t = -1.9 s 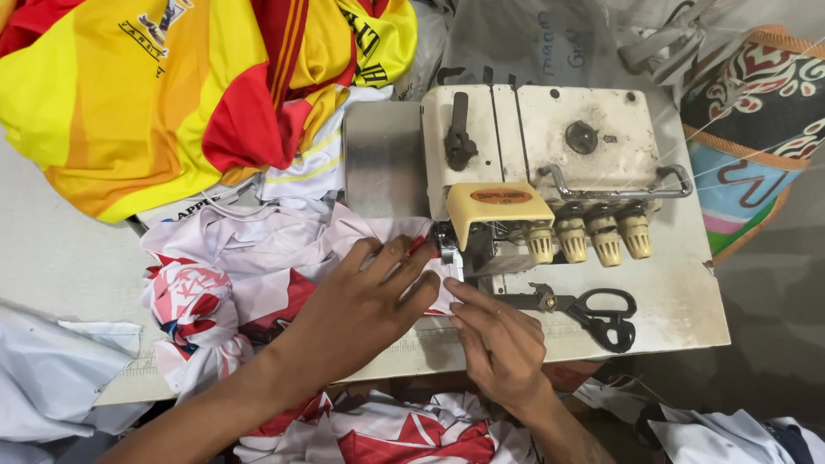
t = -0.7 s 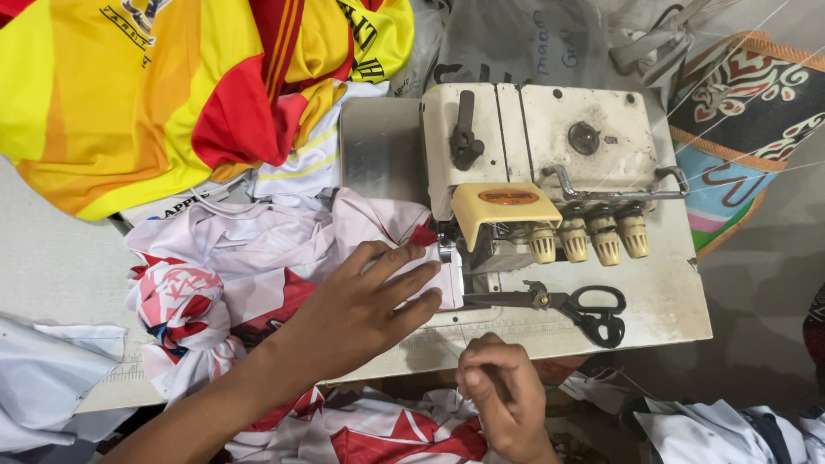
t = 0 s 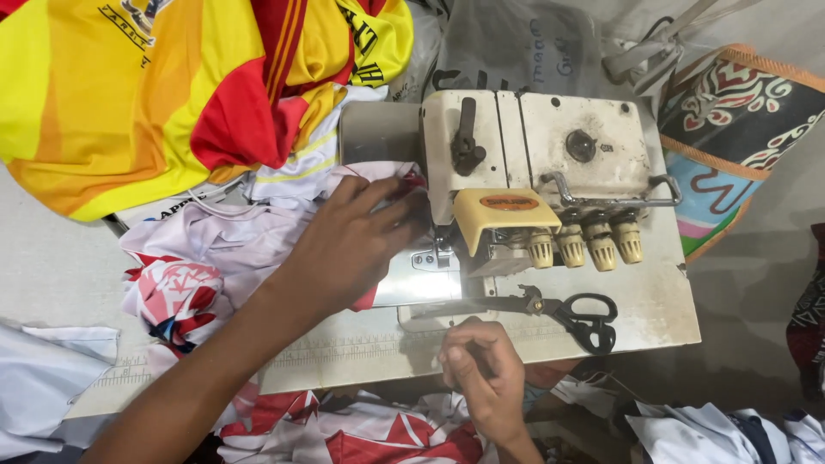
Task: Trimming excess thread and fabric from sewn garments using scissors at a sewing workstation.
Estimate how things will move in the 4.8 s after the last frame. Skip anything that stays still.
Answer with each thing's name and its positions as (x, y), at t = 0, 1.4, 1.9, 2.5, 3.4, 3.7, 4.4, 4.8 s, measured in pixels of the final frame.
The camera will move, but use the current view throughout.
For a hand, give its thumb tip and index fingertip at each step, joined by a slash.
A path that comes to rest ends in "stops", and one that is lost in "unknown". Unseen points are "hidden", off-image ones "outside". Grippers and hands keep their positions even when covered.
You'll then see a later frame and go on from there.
black tailor scissors: (554, 309) (458, 284) (445, 280) (440, 401) (333, 394) (314, 400) (373, 404) (359, 416)
knotted red, pink and white patterned garment bundle: (239, 264) (226, 302) (222, 304) (223, 301) (217, 316) (217, 315) (205, 321) (216, 311)
left hand: (388, 234)/(417, 229) (358, 336)/(381, 309) (371, 370)/(383, 362) (320, 363)/(310, 363) (254, 423)/(276, 414) (256, 434)/(269, 429) (232, 440)/(232, 425) (283, 428)/(268, 429)
right hand: (452, 348)/(448, 342) (455, 314)/(472, 299) (450, 307)/(465, 303) (420, 400)/(419, 408) (340, 410)/(362, 394) (318, 418)/(321, 390) (347, 409)/(355, 425) (350, 438)/(367, 412)

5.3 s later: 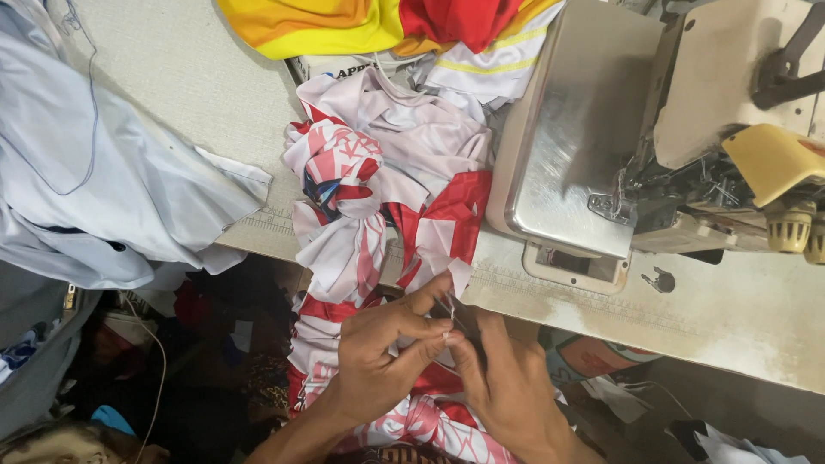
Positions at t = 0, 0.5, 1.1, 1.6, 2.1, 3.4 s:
black tailor scissors: (469, 327) (530, 353) (565, 362) (570, 362) (582, 359) (726, 318)
knotted red, pink and white patterned garment bundle: (387, 187) (385, 192) (390, 181) (395, 186) (399, 191) (254, 414)
left hand: (451, 336)/(442, 332) (406, 289)/(395, 292) (414, 239)/(412, 248) (461, 304)/(483, 244) (475, 293)/(465, 282) outside/(328, 435)
right hand: (457, 340)/(466, 303) (540, 337)/(519, 325) (548, 358)/(527, 346) (553, 356)/(530, 340) (560, 354)/(538, 335) (674, 288)/(673, 274)

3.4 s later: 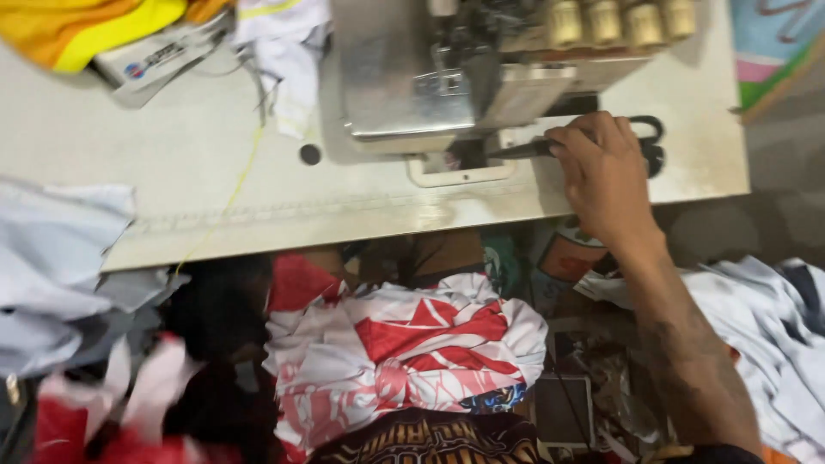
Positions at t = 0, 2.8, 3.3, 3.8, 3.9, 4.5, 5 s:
black tailor scissors: (580, 144) (600, 138) stops
knotted white garment bundle with red trim: hidden outside outside hidden hidden outside (44, 74)

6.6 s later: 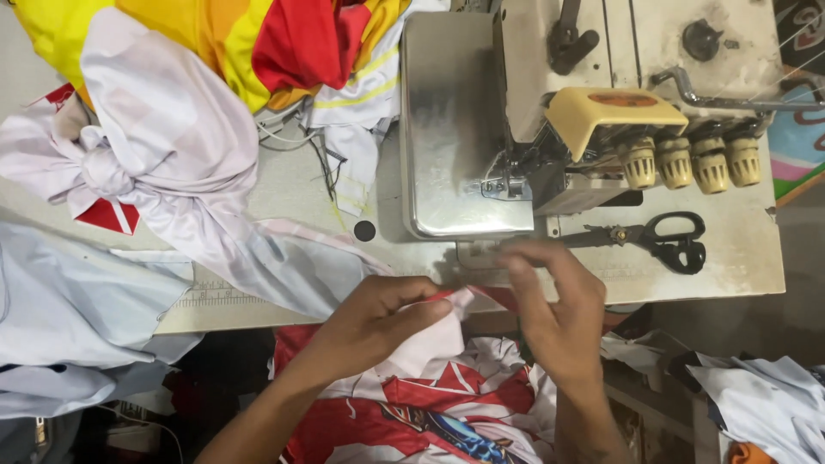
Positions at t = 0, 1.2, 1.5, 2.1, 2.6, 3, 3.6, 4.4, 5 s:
knotted white garment bundle with red trim: (168, 174) (179, 164) (185, 161) (208, 148) (225, 133) (222, 129) (221, 128) (203, 148) (205, 151)
left hand: (448, 303)/(430, 330) (476, 315)/(463, 319) (481, 313)/(467, 311) (476, 246)/(483, 248) (468, 207)/(491, 201) (485, 171)/(496, 173) (522, 206)/(526, 186) (506, 178)/(507, 159) (491, 205)/(505, 196)
right hand: (512, 266)/(502, 262) (492, 314)/(495, 312) (488, 305)/(490, 303) (516, 263)/(525, 254) (525, 222)/(528, 206) (529, 204)/(538, 205) (523, 247)/(546, 220) (526, 254)/(532, 229) (537, 258)/(517, 251)

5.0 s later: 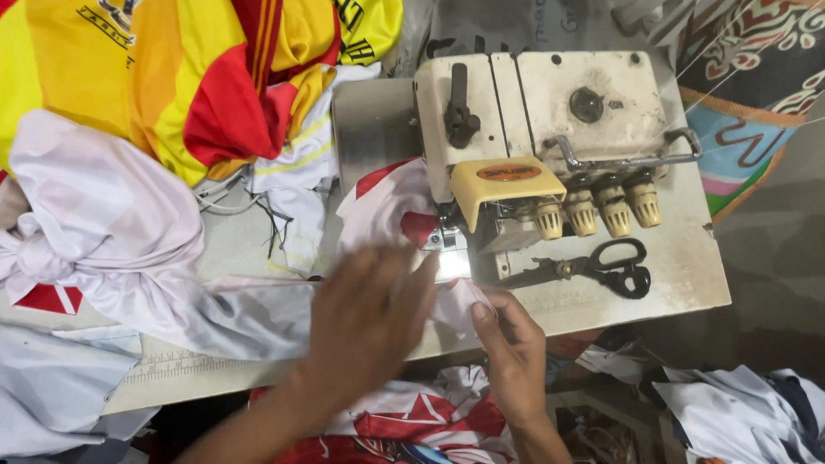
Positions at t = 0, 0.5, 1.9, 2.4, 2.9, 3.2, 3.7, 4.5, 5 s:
knotted white garment bundle with red trim: (129, 251) (123, 270) (126, 266) (130, 263) (131, 257) (131, 254) (134, 252) (132, 253) (128, 258)
left hand: (419, 271)/(427, 264) (431, 309)/(460, 291) (427, 292)/(437, 287) (422, 304)/(434, 288) (426, 289)/(435, 278) (421, 273)/(432, 261) (421, 264)/(430, 251) (429, 267)/(435, 263) (428, 283)/(444, 276)
right hand: (476, 311)/(460, 303) (473, 335)/(470, 290) (472, 318)/(466, 306) (479, 313)/(471, 272) (483, 294)/(467, 280) (478, 291)/(459, 271) (469, 296)/(461, 288) (468, 288)/(459, 278) (470, 289)/(461, 282)

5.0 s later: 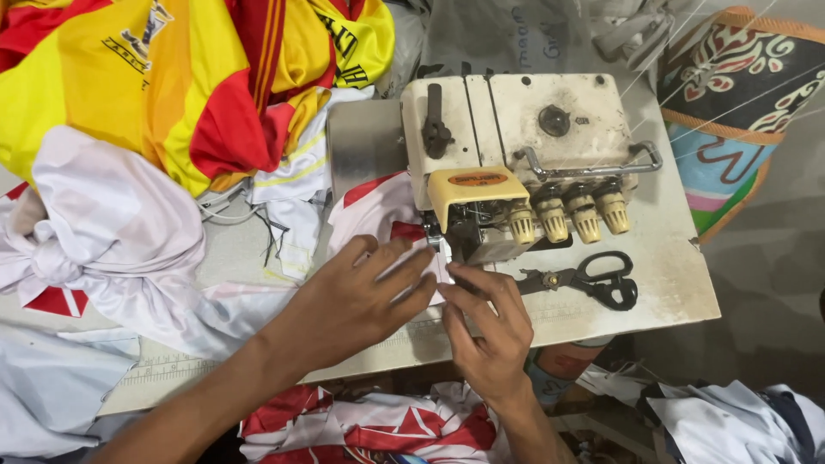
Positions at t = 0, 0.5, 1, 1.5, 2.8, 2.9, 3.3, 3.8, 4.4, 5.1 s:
black tailor scissors: (570, 278) (570, 278) (570, 278) (580, 289) (456, 326) (449, 336) (424, 385) (393, 380) (367, 375) (386, 365)
knotted white garment bundle with red trim: (129, 253) (127, 251) (171, 263) (105, 257) (106, 272) (104, 273) (97, 267) (101, 275) (100, 278) (95, 279)
left hand: (410, 285)/(425, 278) (403, 279)/(420, 269) (382, 266)/(417, 229) (324, 259)/(343, 225) (332, 365)/(313, 361) (355, 349)/(314, 344) (321, 356)/(313, 353) (322, 387)/(320, 336) (346, 393)/(353, 344) (318, 379)/(317, 338)
right hand: (450, 291)/(441, 284) (437, 292)/(438, 274) (471, 286)/(476, 272) (544, 312)/(514, 284) (460, 333)/(473, 356) (450, 345)/(458, 370) (420, 391)/(426, 404) (393, 391)/(408, 366) (375, 386)/(391, 362) (383, 368)/(398, 365)

